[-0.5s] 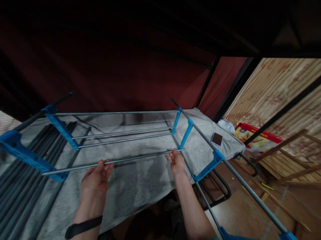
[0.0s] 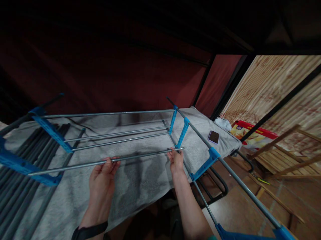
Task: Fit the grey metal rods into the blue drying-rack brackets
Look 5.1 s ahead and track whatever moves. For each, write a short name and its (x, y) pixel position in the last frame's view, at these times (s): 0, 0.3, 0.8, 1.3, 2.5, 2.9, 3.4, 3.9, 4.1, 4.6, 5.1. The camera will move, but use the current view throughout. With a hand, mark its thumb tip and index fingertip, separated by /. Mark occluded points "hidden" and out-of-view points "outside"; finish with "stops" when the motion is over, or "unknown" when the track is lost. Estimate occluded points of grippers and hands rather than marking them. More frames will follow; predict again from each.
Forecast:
grey metal rod: (131, 157) (126, 157) (109, 154) (75, 145) (129, 164) (130, 164) (131, 165) (132, 164) stops
left hand: (112, 160)/(109, 161) (110, 157)/(108, 155) (126, 156)/(125, 152) (91, 157)/(90, 146) (118, 173)/(115, 174) (116, 173)/(115, 172) (117, 172)/(118, 170) (121, 170)/(121, 169) stops
right hand: (172, 150)/(178, 149) (175, 152)/(183, 149) (155, 159)/(159, 155) (146, 160)/(145, 158) (162, 146)/(162, 145) (162, 146)/(165, 150) (166, 147)/(167, 151) (168, 148)/(169, 150) (170, 148)/(170, 151) stops

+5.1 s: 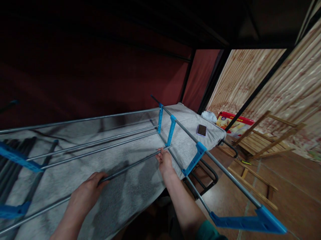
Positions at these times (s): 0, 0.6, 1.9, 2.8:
grey metal rod: (122, 171) (120, 169) (120, 165) (121, 164)
left hand: (106, 180)/(107, 178) (101, 178)/(103, 176) (48, 185)/(40, 186) (61, 179)/(50, 187)
right hand: (161, 148)/(162, 151) (162, 148)/(163, 150) (167, 151)/(167, 150) (166, 149)/(168, 151)

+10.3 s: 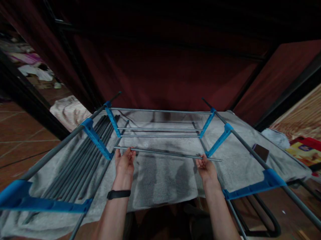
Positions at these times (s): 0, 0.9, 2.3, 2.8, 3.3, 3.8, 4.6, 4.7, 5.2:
grey metal rod: (168, 153) (165, 152) (151, 137) (156, 127) (162, 145) (158, 155) (162, 153) (162, 153) (159, 152)
left hand: (131, 150)/(121, 145) (143, 147)/(140, 148) (161, 142)/(158, 135) (154, 142)/(152, 138) (150, 154)/(150, 152) (150, 160)/(150, 160) (152, 158)/(150, 161) (153, 158)/(151, 161) (150, 158)/(147, 158)
right hand: (202, 157)/(204, 156) (200, 158)/(201, 157) (176, 158)/(175, 157) (178, 155)/(176, 154) (180, 153)/(179, 152) (184, 145)/(186, 147) (193, 140)/(195, 145) (193, 139)/(195, 144) (192, 141)/(196, 142)

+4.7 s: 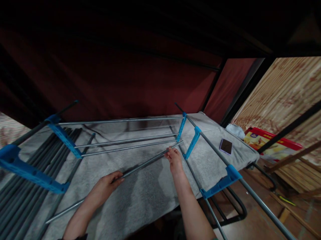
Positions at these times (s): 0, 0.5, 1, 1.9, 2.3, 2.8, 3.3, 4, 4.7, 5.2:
grey metal rod: (136, 169) (133, 169) (133, 169) (135, 163) (137, 157) (138, 154) (132, 154) (134, 153) stops
left hand: (124, 178)/(123, 182) (121, 179)/(119, 178) (123, 177)/(122, 178) (126, 168)/(129, 165) (122, 160)/(124, 159) (105, 161)/(101, 162) (94, 161)/(94, 159) unknown
right hand: (168, 147)/(171, 151) (168, 148)/(172, 149) (171, 147)/(176, 148) (167, 149)/(171, 153) (171, 151)/(174, 151) (169, 149)/(172, 151) (166, 146)/(168, 147) (171, 140)/(174, 145) stops

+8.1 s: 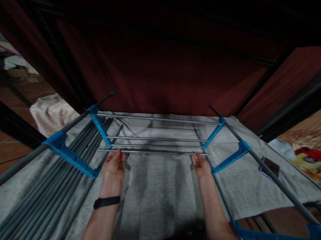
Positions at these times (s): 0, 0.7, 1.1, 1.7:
grey metal rod: (155, 152) (151, 151) (150, 148) (144, 144)
left hand: (121, 151)/(117, 154) (136, 151)/(132, 152) (142, 147)/(139, 150) (148, 146)/(144, 148)
right hand: (197, 154)/(199, 154) (186, 152)/(189, 154) (188, 156)/(190, 154) (181, 156)/(184, 155)

